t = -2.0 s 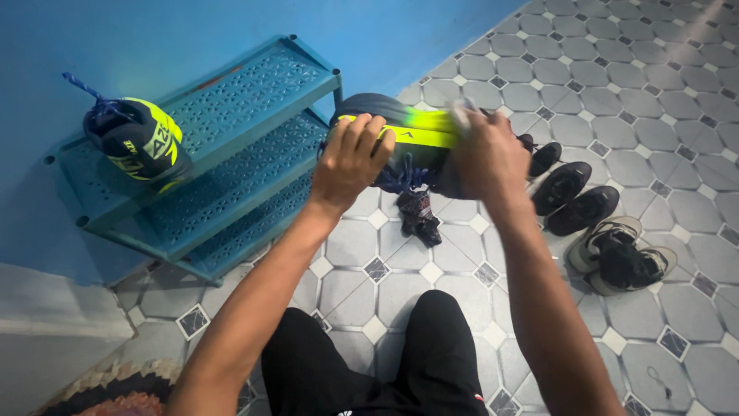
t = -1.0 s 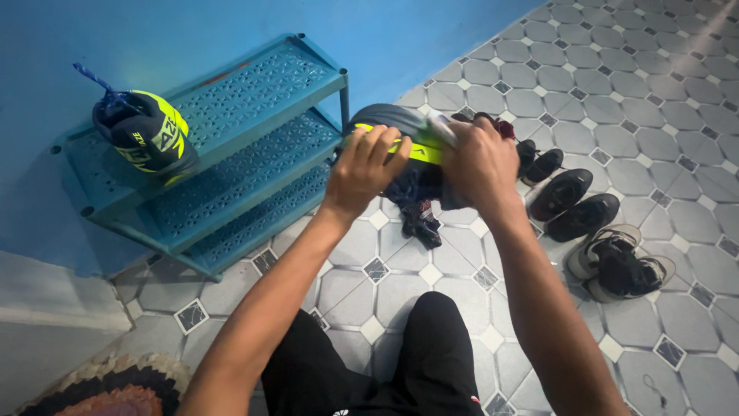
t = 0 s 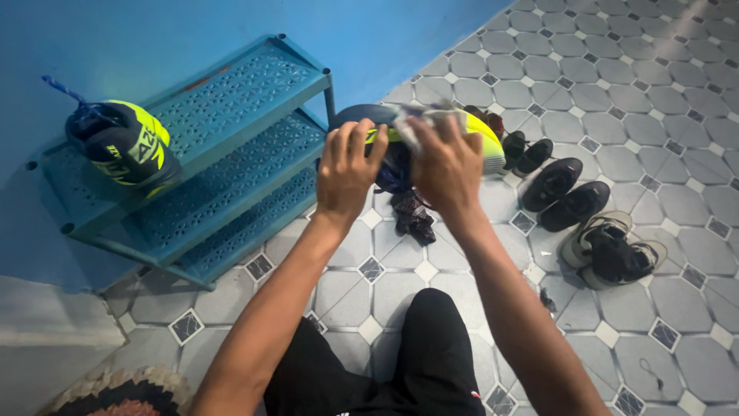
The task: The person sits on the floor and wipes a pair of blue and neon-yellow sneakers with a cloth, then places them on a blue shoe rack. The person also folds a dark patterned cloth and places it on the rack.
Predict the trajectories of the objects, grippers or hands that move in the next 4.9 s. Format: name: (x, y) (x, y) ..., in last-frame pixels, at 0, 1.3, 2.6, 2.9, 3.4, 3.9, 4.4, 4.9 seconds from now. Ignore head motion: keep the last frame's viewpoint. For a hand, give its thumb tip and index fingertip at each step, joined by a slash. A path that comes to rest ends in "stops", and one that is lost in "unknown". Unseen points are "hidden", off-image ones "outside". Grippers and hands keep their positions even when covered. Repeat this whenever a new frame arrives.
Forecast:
navy and neon-yellow sneaker: (410, 144) (437, 143) (413, 110) (424, 109) (413, 108) (400, 156) (387, 177) (380, 186)
light checked wiping cloth: (425, 121) (491, 109) (440, 156) (441, 149) (438, 119) (426, 157) (405, 200) (402, 204)
left hand: (367, 144)/(379, 125) (404, 206)/(390, 161) (408, 175)/(403, 155) (417, 177)/(409, 163) (414, 165)/(412, 162) (409, 204)/(405, 196) (396, 219)/(392, 212) (385, 225)/(384, 221)
right hand: (422, 151)/(416, 123) (488, 139)/(498, 92) (447, 184)/(439, 140) (450, 175)/(448, 127) (454, 135)/(446, 108) (438, 162)/(428, 135) (415, 210)/(410, 181) (411, 212)/(399, 189)

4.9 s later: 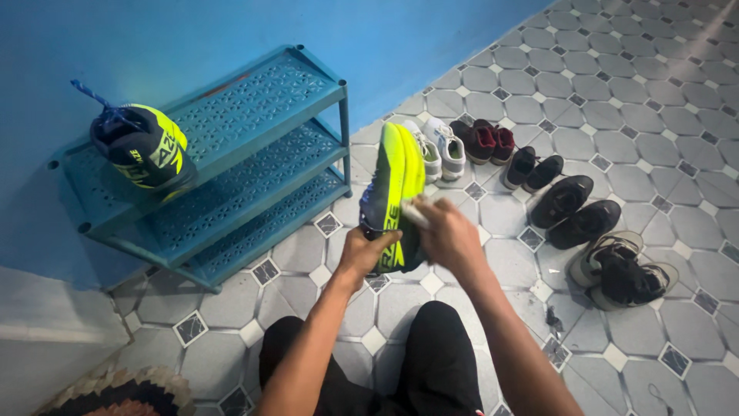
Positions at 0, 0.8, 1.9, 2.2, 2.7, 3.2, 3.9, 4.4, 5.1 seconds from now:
navy and neon-yellow sneaker: (394, 196) (391, 189) (390, 186) (382, 181) (388, 171) (394, 189) (460, 184) (423, 188) (419, 177)
light checked wiping cloth: (416, 215) (418, 229) (417, 222) (419, 251) (414, 219) (457, 230) (481, 250) (448, 249) (453, 226)
left hand: (398, 235)/(396, 232) (397, 230)/(397, 226) (408, 224)/(408, 213) (390, 211)/(396, 206) (404, 210)/(408, 202) (400, 203)/(404, 193) (421, 209)/(427, 203) (431, 213)/(429, 213) (413, 205)/(412, 196)
right hand: (424, 224)/(414, 201) (427, 246)/(421, 226) (424, 236)/(422, 213) (418, 264)/(417, 240) (419, 229)/(417, 210) (455, 227)/(460, 221) (441, 233)/(499, 234) (436, 261)/(440, 250) (430, 243)/(431, 213)

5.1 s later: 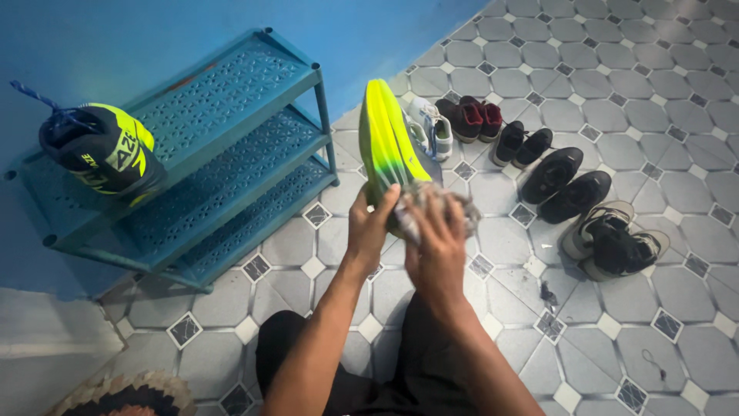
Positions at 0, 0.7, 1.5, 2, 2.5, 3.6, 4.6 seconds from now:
navy and neon-yellow sneaker: (397, 159) (401, 159) (408, 177) (411, 179) (413, 182) (395, 172) (334, 184)
light checked wiping cloth: (434, 208) (426, 214) (415, 201) (411, 190) (447, 123) (408, 188) (400, 232)
left hand: (392, 189)/(392, 180) (386, 187)/(395, 184) (398, 209)/(401, 199) (396, 220)/(395, 199) (406, 234)/(377, 173) (378, 231)/(362, 181) (309, 225)/(340, 215)
right hand: (412, 227)/(410, 196) (406, 239)/(398, 203) (418, 215)/(402, 197) (413, 206)/(396, 184) (449, 144)/(444, 109) (408, 202)/(403, 173) (401, 221)/(406, 198)

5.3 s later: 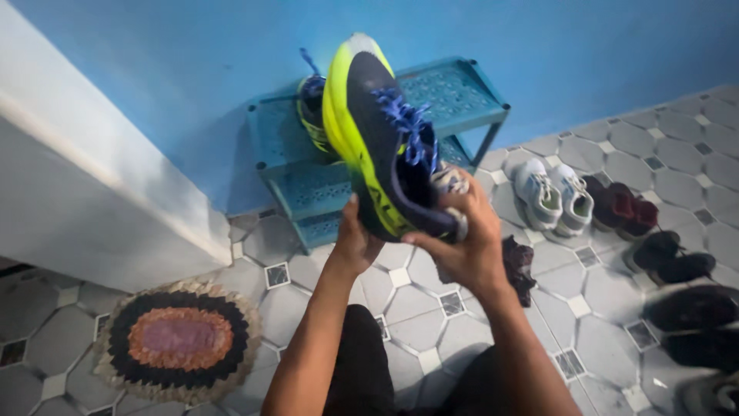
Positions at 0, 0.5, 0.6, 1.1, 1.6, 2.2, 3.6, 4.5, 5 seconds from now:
navy and neon-yellow sneaker: (383, 141) (305, 121) (303, 120) (273, 116) (278, 111) (281, 113) (296, 119) (294, 117) (294, 112)
navy and neon-yellow sneaker: (315, 116) (315, 116) (315, 116) (315, 116) (315, 116) (315, 116) (342, 99) (342, 105) (338, 108)
light checked wiping cloth: (450, 191) (369, 176) (362, 179) (319, 154) (304, 122) (305, 127) (374, 153) (380, 138) (375, 125)
left hand: (352, 193)/(391, 186) (287, 194)/(272, 158) (279, 189)/(278, 157) (251, 178)/(263, 150) (330, 193)/(239, 135) (322, 176)/(256, 126) (339, 176)/(283, 130) (332, 159)/(281, 120) (331, 151)/(278, 108)
right hand: (404, 239)/(439, 201) (325, 228)/(352, 190) (320, 230)/(342, 192) (285, 204)/(302, 162) (265, 159)/(290, 119) (278, 163)/(285, 112) (372, 158)/(356, 134) (357, 136)/(358, 113) (349, 124)/(345, 87)

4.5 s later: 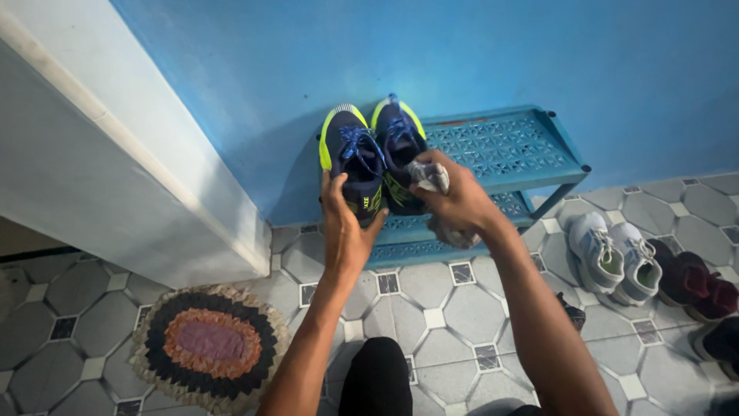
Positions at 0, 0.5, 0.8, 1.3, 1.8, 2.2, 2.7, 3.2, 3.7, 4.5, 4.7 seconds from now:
light checked wiping cloth: (436, 191) (433, 180) (432, 180) (433, 180) (432, 183) (466, 171) (477, 171) (473, 182) stops
dark patterned sock-like cloth: (572, 312) (572, 312) (572, 312) (572, 312) (572, 312) (572, 312) (572, 312) (572, 312) (572, 312) (573, 327) (569, 327)
left hand: (385, 210)/(342, 171) (384, 201)/(339, 158) (383, 199)/(335, 157) (388, 195)/(340, 160) (386, 193)/(328, 152) (415, 173)/(399, 133) (460, 190)/(460, 168) (481, 211)/(482, 180) (593, 290)/(588, 260) (555, 338)/(556, 321) (555, 337)/(555, 319)
right hand: (414, 191)/(418, 168) (407, 181)/(408, 144) (409, 175)/(414, 149) (411, 178)/(411, 153) (406, 179)/(415, 149) (473, 149)/(484, 132) (461, 185)/(451, 176) (487, 214)/(488, 180) (634, 292)/(630, 273) (575, 366)/(582, 347) (569, 357)/(576, 347)

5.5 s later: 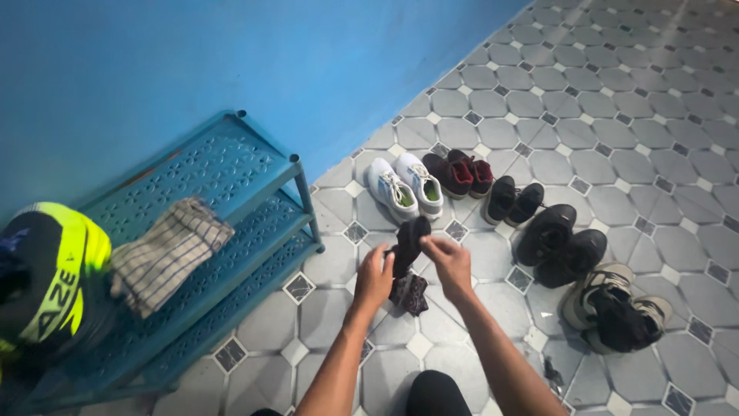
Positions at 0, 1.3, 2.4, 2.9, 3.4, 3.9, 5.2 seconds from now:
dark patterned sock-like cloth: (410, 245) (375, 301) (376, 336) (365, 316) (366, 316) (361, 325) (357, 328)
left hand: (391, 255)/(385, 244) (374, 241)/(381, 240) (372, 353)/(366, 299) (357, 303)/(355, 295) (365, 299)/(356, 296) (362, 295)/(341, 258) (360, 288)/(358, 279)
right hand: (425, 243)/(424, 241) (393, 273)/(406, 219) (390, 309)/(382, 288) (386, 304)/(390, 303) (378, 302)/(386, 294) (379, 308)/(377, 273) (369, 323)/(368, 289)

